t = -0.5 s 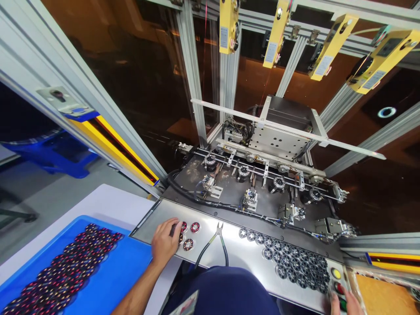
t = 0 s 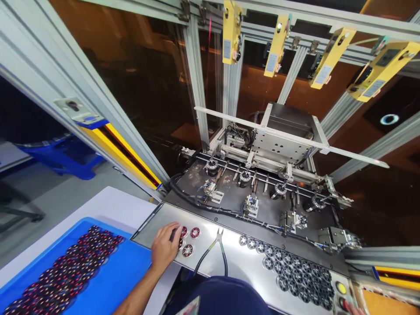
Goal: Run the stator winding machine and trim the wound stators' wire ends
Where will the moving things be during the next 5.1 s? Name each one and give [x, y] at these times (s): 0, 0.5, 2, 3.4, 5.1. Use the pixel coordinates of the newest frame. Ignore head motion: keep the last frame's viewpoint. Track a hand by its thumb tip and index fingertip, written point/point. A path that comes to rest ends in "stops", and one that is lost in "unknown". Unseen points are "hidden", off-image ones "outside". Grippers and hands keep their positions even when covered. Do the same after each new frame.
left hand: [181, 229]/[181, 227] [173, 226]/[175, 223] [210, 177]/[214, 168] [244, 190]/[248, 177] [283, 211]/[285, 201]

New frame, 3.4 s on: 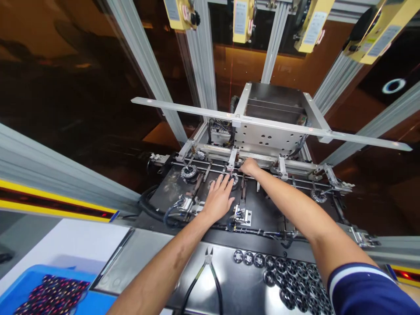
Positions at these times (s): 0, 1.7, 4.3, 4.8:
left hand: [231, 197]/[234, 181] [279, 218]/[281, 204] [308, 215]/[323, 202] [308, 215]/[322, 202]

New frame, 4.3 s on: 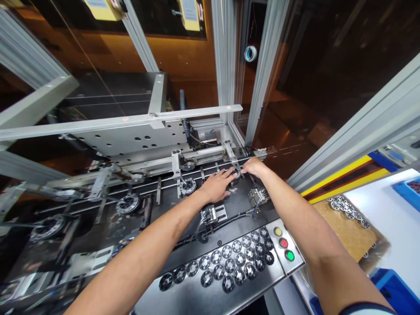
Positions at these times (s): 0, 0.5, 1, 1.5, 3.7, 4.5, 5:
left hand: [227, 193]/[237, 175] [227, 193]/[237, 175] [227, 194]/[237, 175] [228, 194]/[238, 176] outside unknown

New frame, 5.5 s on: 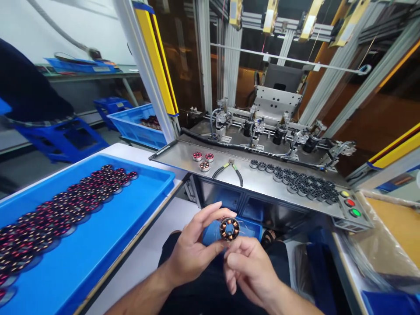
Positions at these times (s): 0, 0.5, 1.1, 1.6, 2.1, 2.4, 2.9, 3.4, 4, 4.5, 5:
copper-wound stator: [229, 229] [230, 236] [221, 231] [228, 248] [224, 235] [224, 242] [224, 246] [221, 242] [224, 247] [225, 253] [226, 244]
left hand: [225, 239]/[218, 206] [221, 246]/[218, 207] [216, 246]/[215, 204] [224, 267]/[228, 237] [235, 249]/[230, 224] [229, 250]/[230, 230] [229, 254]/[230, 233] [228, 253]/[227, 230] [228, 257]/[231, 233] [224, 268]/[233, 241] [230, 251]/[234, 228]
right hand: [227, 259]/[224, 261] [245, 233]/[243, 250] [242, 251]/[246, 266] [239, 243]/[245, 253] [240, 239]/[242, 250] [235, 248]/[239, 243] [239, 251]/[240, 242] [239, 253]/[239, 247] [242, 244]/[241, 256] [239, 258]/[233, 249] [238, 259]/[236, 259]

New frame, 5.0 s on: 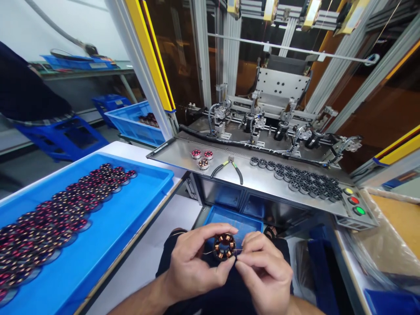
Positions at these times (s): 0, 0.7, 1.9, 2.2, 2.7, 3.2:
copper-wound stator: [224, 247] [232, 254] [237, 239] [239, 238] [243, 244] [239, 245]
left hand: [229, 254]/[232, 230] [241, 276]/[244, 253] [225, 248]/[242, 230] [214, 257]/[230, 253] [236, 258]/[243, 246] [243, 264]/[239, 234]
right hand: [237, 263]/[235, 264] [237, 285]/[233, 270] [253, 243]/[248, 251] [258, 236]/[253, 248] [260, 249]/[254, 255] [250, 233]/[249, 256]

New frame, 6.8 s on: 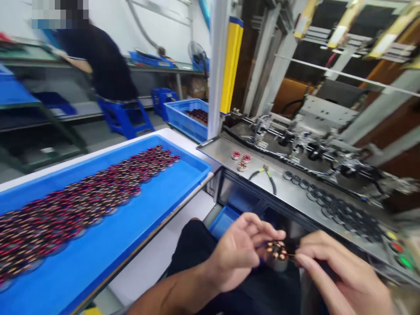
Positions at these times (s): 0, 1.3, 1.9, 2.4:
copper-wound stator: [276, 254] [287, 240] [299, 264] [288, 256]
left hand: [265, 263]/[267, 224] [287, 258]/[279, 240] [290, 279]/[287, 240] [289, 272]/[292, 245]
right hand: [304, 260]/[302, 273] [314, 250]/[283, 257] [298, 271]/[316, 255] [304, 272]/[305, 274]

